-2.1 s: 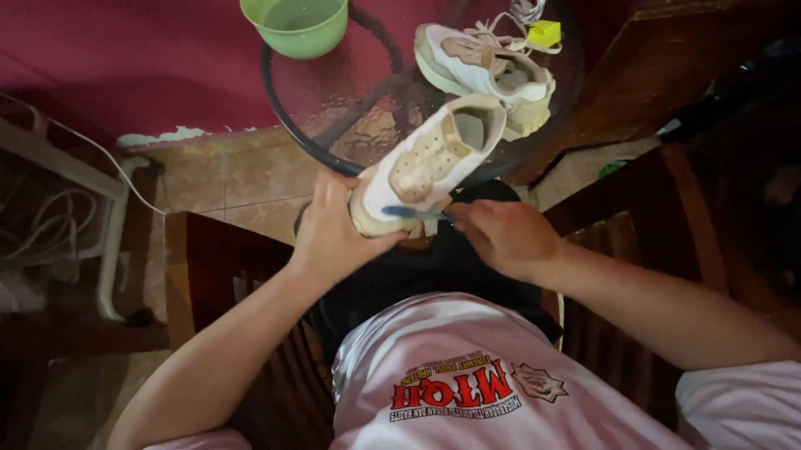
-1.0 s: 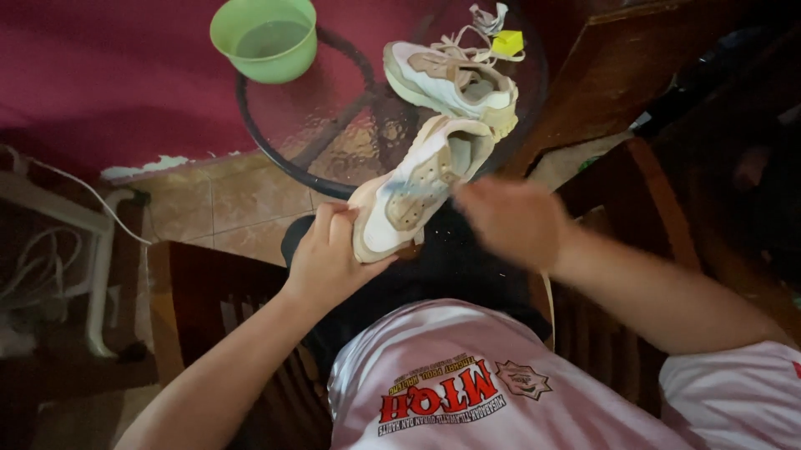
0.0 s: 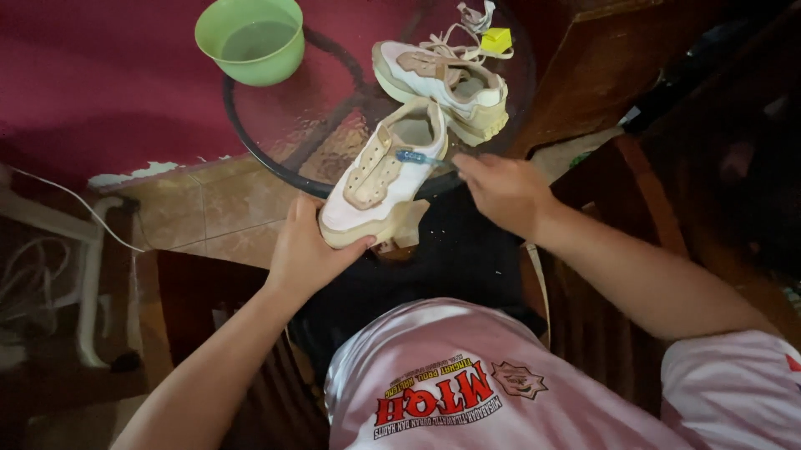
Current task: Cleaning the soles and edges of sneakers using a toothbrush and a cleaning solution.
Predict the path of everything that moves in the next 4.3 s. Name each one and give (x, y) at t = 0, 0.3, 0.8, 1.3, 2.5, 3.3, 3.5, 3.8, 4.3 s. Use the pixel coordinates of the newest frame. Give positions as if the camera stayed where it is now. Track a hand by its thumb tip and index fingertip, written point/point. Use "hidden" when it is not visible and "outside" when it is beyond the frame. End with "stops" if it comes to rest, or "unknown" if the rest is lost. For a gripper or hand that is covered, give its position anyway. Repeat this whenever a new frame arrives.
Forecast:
white and beige unlaced sneaker: (383, 175) (386, 174) (388, 172) (386, 170) (389, 174) (402, 180) stops
blue toothbrush: (429, 160) (419, 188) (441, 167) (452, 148) (429, 158) (410, 178) (421, 164) (426, 153) (441, 139)
left hand: (373, 240)/(323, 208) (376, 238)/(327, 208) (372, 239)/(325, 210) (364, 237)/(321, 211) (379, 244)/(331, 195) (384, 251)/(341, 208) stops
right hand: (468, 175)/(449, 159) (450, 191)/(440, 181) (469, 173)/(472, 167) (476, 163)/(483, 167) (464, 172)/(459, 160) (454, 199)/(439, 180) (464, 187)/(456, 173) (464, 191)/(447, 175) (488, 163)/(473, 141)

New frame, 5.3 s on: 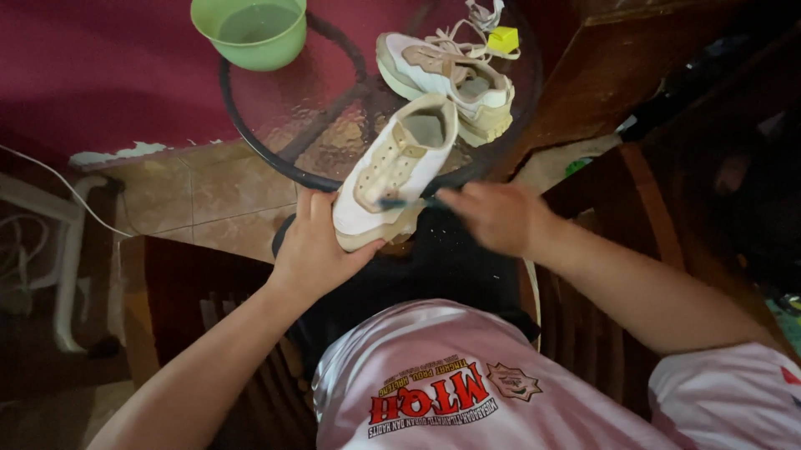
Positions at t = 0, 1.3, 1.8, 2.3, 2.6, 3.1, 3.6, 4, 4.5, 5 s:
white and beige unlaced sneaker: (396, 171) (378, 152) (376, 151) (375, 150) (378, 152) (387, 166) (379, 159) (380, 158) (386, 168) (411, 185)
blue toothbrush: (412, 202) (434, 177) (423, 159) (459, 125) (410, 190) (403, 206) (413, 194) (437, 163) (463, 117) (404, 197)
left hand: (381, 245)/(336, 196) (337, 210)/(314, 185) (327, 199)/(313, 187) (328, 200)/(312, 188) (338, 207)/(314, 185) (361, 235)/(324, 190) (346, 225)/(314, 186) (346, 223)/(313, 188) (360, 231)/(322, 187) (386, 254)/(355, 209)
right hand: (471, 208)/(439, 192) (471, 187)/(465, 182) (460, 181)/(451, 173) (482, 152)/(473, 139) (443, 217)/(437, 208) (451, 229)/(431, 209) (455, 207)/(447, 198) (471, 176)/(464, 163) (487, 142)/(482, 128) (454, 233)/(436, 209)

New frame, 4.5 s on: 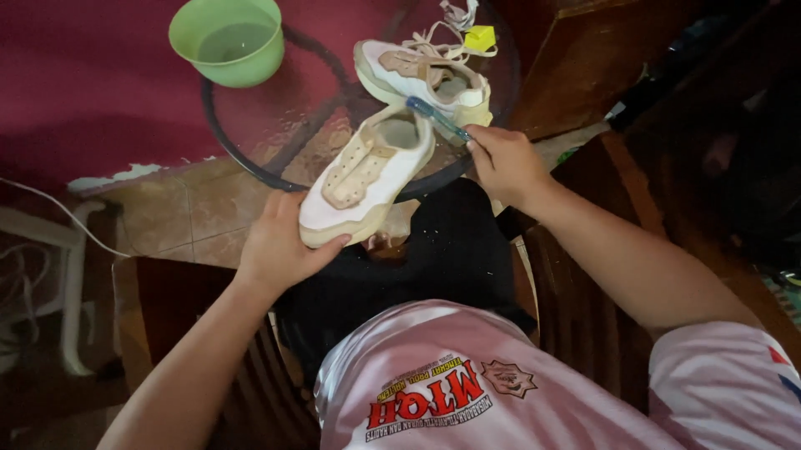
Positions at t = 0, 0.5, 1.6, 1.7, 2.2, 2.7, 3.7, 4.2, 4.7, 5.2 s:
white and beige unlaced sneaker: (368, 175) (390, 191) (403, 195) (408, 194) (404, 190) (404, 193) (388, 182) (376, 176) stops
blue toothbrush: (441, 120) (385, 203) (426, 170) (398, 193) (398, 185) (443, 153) (391, 199) (386, 181) (419, 143) (368, 232)
left hand: (346, 239)/(306, 199) (371, 260)/(337, 218) (354, 252)/(363, 245) (356, 254)/(365, 247) (372, 257)/(355, 226) (370, 251)/(366, 230) (331, 224)/(328, 197) (311, 209)/(317, 196) (303, 206)/(317, 198) (305, 209)/(322, 203)
right hand: (466, 143)/(460, 130) (436, 235)/(417, 213) (478, 177)/(459, 171) (460, 195)/(437, 191) (452, 200)/(435, 191) (497, 166)/(477, 165) (453, 212)/(428, 193) (442, 196)/(419, 183) (466, 165)/(447, 147) (416, 248)/(410, 250)

